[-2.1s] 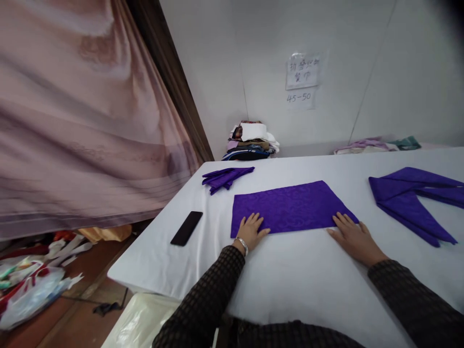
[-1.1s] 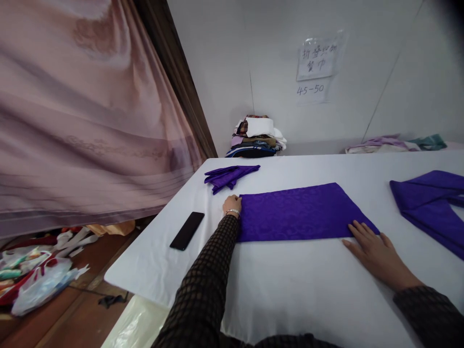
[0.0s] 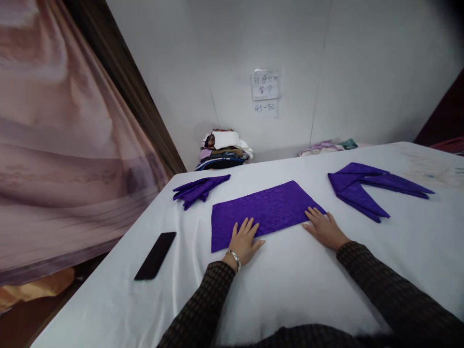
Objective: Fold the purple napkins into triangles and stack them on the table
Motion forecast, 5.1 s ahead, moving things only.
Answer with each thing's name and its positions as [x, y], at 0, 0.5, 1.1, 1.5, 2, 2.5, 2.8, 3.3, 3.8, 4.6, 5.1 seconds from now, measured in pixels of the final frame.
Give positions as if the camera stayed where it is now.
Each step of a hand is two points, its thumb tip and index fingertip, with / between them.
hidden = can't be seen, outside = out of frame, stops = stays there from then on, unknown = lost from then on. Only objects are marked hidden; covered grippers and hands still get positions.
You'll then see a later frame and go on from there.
right hand: [304, 225]/[304, 212] [271, 243]/[267, 225] [283, 223]/[283, 209] [297, 209]/[297, 200] [247, 216]/[247, 206] [278, 192]/[281, 186] [287, 204]/[288, 195] [285, 233]/[278, 218] stops

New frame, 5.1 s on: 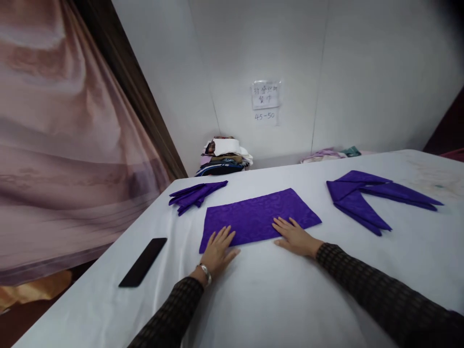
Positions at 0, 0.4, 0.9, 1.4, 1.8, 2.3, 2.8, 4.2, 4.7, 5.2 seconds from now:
purple napkin folded into a triangle: [359, 211] [359, 211] [359, 211] [359, 211] [359, 211] [359, 211] [359, 211] [359, 211] [359, 211] [354, 201]
left hand: [238, 252]/[237, 234] [256, 260]/[250, 239] [223, 258]/[214, 242] [247, 257]/[239, 238] [228, 254]/[222, 238] [226, 253]/[221, 236] [243, 249]/[237, 231] [245, 251]/[240, 232] [224, 257]/[227, 241] unknown
right hand: [274, 243]/[270, 225] [276, 249]/[270, 231] [305, 234]/[304, 218] [285, 242]/[280, 226] [296, 235]/[294, 218] [302, 233]/[299, 217] unknown

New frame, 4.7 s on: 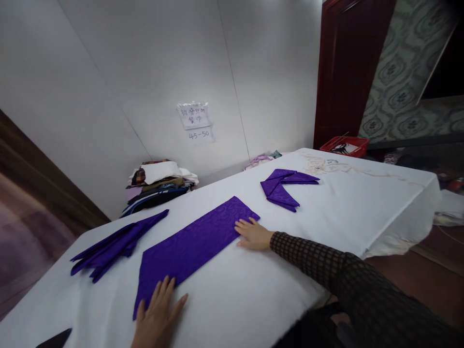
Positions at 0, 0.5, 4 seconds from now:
right hand: [237, 246]/[234, 229] [278, 209]/[272, 200] [295, 179]/[295, 175]

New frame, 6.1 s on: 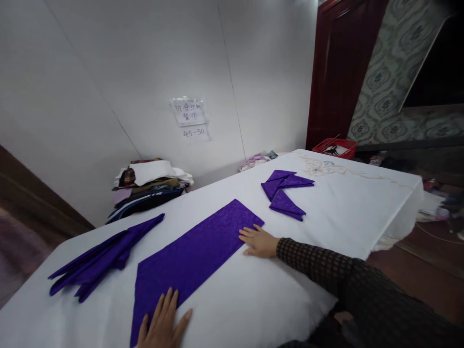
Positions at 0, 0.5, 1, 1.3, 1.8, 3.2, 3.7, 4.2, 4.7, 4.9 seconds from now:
purple napkin folded into a rectangle: [196, 255] [196, 255] [196, 255] [196, 255] [196, 255] [196, 255] [196, 255] [196, 255] [196, 255] [218, 245]
right hand: [244, 254]/[238, 238] [220, 260]/[217, 242] [235, 237]/[235, 223] [230, 237]/[229, 223] [249, 227]/[250, 216] [207, 233]/[207, 223] [225, 235]/[223, 223] [245, 241]/[243, 226] [250, 260]/[241, 241] [238, 268]/[227, 253]

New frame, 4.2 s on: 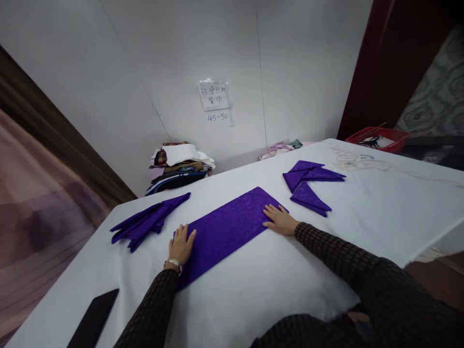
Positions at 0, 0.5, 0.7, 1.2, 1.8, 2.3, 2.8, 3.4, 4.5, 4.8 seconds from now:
purple napkin folded into a rectangle: [226, 229] [226, 229] [234, 230] [237, 247] [245, 227] [252, 228] [253, 224] [249, 223] [241, 228] [240, 229]
right hand: [262, 226]/[261, 212] [266, 243]/[259, 226] [254, 249]/[244, 234] [218, 296]/[207, 261] [261, 214]/[255, 212] [269, 214]/[266, 210] [282, 207]/[281, 197] [278, 214]/[273, 211] [272, 244]/[262, 245] [275, 244]/[264, 244]

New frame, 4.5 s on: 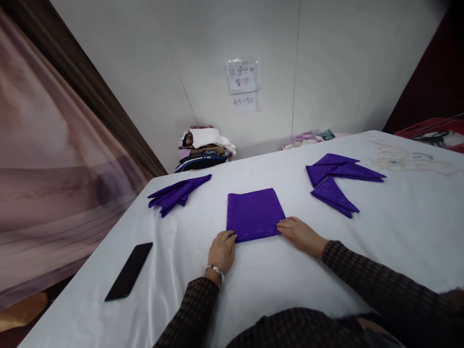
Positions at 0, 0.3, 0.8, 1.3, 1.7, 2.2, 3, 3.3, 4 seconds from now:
left hand: [232, 241]/[240, 236] [233, 244]/[240, 236] [231, 241]/[238, 236] [230, 242]/[237, 235] [231, 242]/[236, 234] [233, 238]/[236, 229] [250, 243]/[243, 226] stops
right hand: [284, 232]/[273, 232] [287, 233]/[276, 231] [288, 233]/[277, 231] [287, 233]/[280, 229] [280, 232]/[277, 223] [254, 217]/[252, 205] [231, 212]/[229, 203] [228, 216]/[224, 207] [263, 224]/[255, 215]

